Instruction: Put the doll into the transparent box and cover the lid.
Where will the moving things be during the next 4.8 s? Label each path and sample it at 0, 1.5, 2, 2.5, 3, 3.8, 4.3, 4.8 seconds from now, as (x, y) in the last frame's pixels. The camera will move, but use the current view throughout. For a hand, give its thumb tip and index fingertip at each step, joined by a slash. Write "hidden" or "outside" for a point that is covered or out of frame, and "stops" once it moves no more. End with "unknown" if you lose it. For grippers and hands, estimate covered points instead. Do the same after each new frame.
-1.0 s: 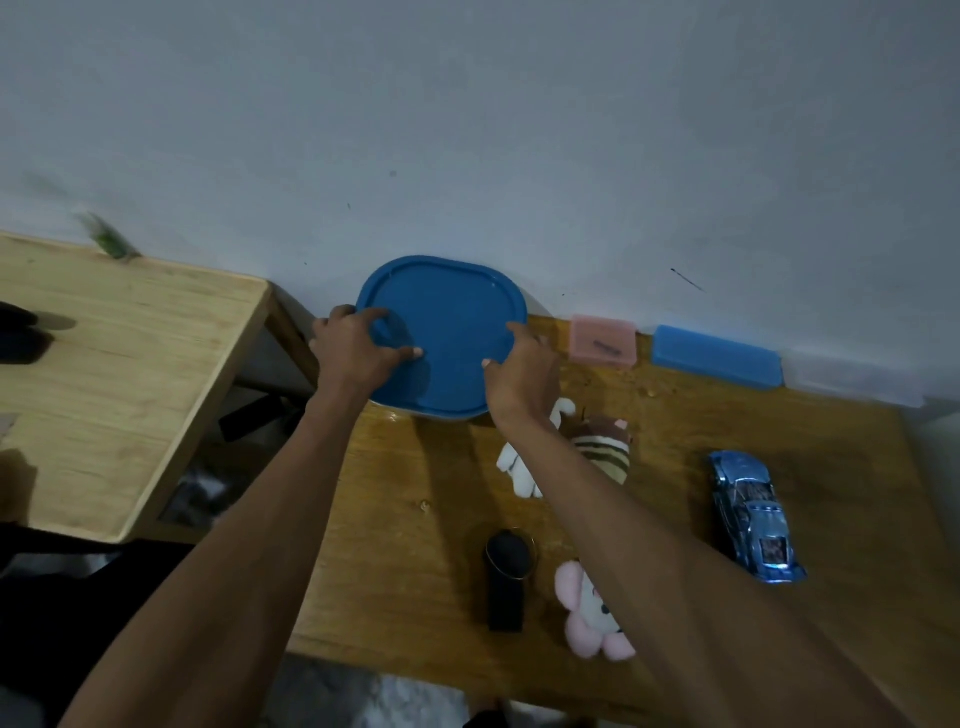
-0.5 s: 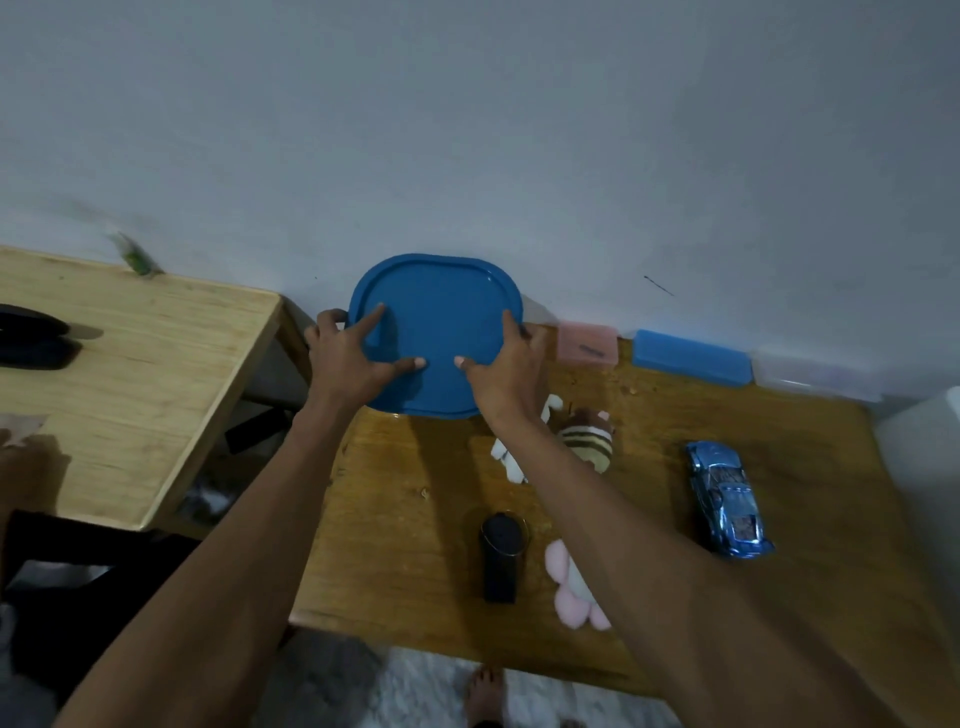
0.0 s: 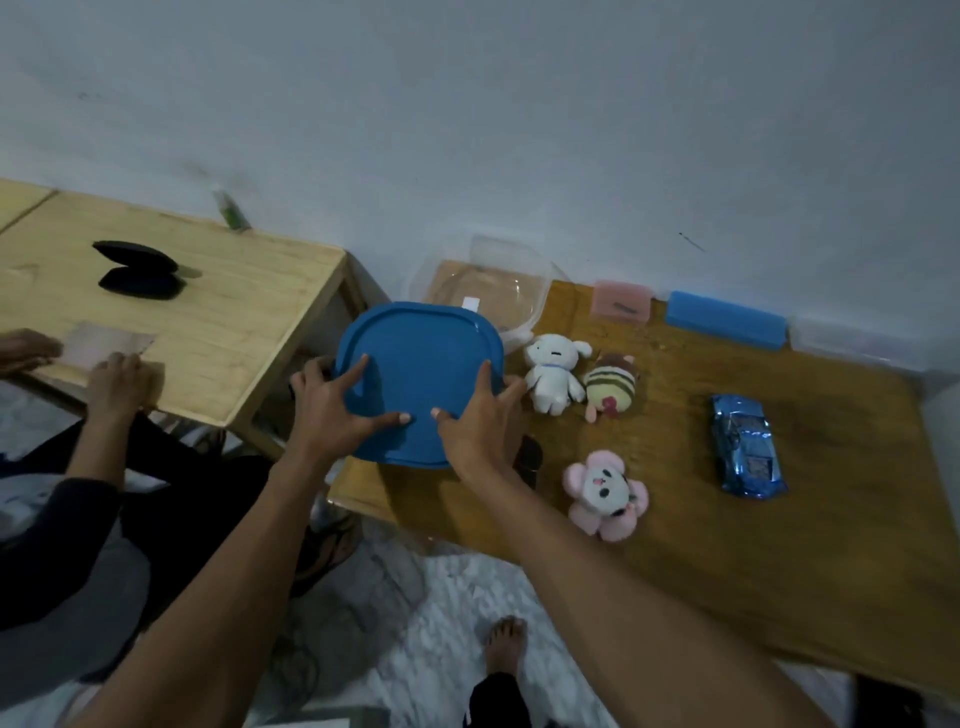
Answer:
blue plastic lid: (418, 383) (420, 446) stops
white plush dog: (554, 374) (560, 369) (587, 311) (470, 251) (466, 272) stops
brown striped plush bee: (609, 386) (607, 385) (653, 318) (529, 258) (503, 278) stops
left hand: (411, 412)/(361, 359) (574, 386)/(562, 340) (599, 332)/(584, 275) (479, 267)/(461, 214) (466, 282)/(460, 245) (494, 308)/(482, 279) (556, 473)/(538, 430) (554, 482)/(544, 429)
right hand: (437, 405)/(490, 360) (590, 388)/(617, 353) (636, 333)/(671, 283) (513, 269)/(543, 227) (491, 281)/(517, 253) (553, 295)/(580, 262) (597, 473)/(619, 443) (587, 485)/(622, 443)

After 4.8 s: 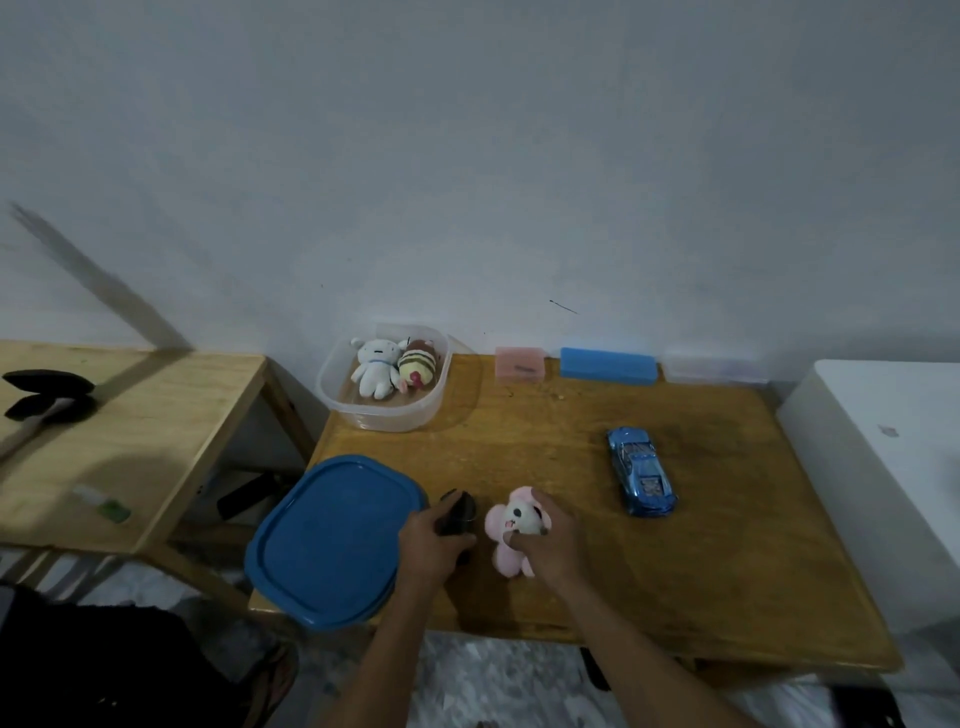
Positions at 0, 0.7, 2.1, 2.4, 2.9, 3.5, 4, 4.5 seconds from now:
blue plastic lid: (338, 540) (338, 540) (338, 540) (338, 540) (338, 540) (359, 567) (369, 433) (387, 369)
black handheld fan: (458, 521) (374, 377) (369, 394) (363, 393) (349, 389) (349, 389) hidden hidden
pink flower plush doll: (518, 530) (425, 373) (410, 390) (406, 387) (400, 386) (400, 386) hidden hidden
left hand: (474, 539)/(458, 490) (385, 389)/(368, 346) (369, 396)/(374, 365) (364, 383)/(367, 356) (337, 452)/(320, 427) (334, 567)/(298, 514) (344, 439)/(300, 406) (364, 370)/(332, 351)
right hand: (503, 536)/(530, 490) (407, 371)/(435, 331) (397, 373)/(412, 354) (404, 357)/(415, 332) (406, 435)/(420, 412) (377, 583)/(431, 524) (390, 440)/(437, 389) (402, 371)/(448, 337)

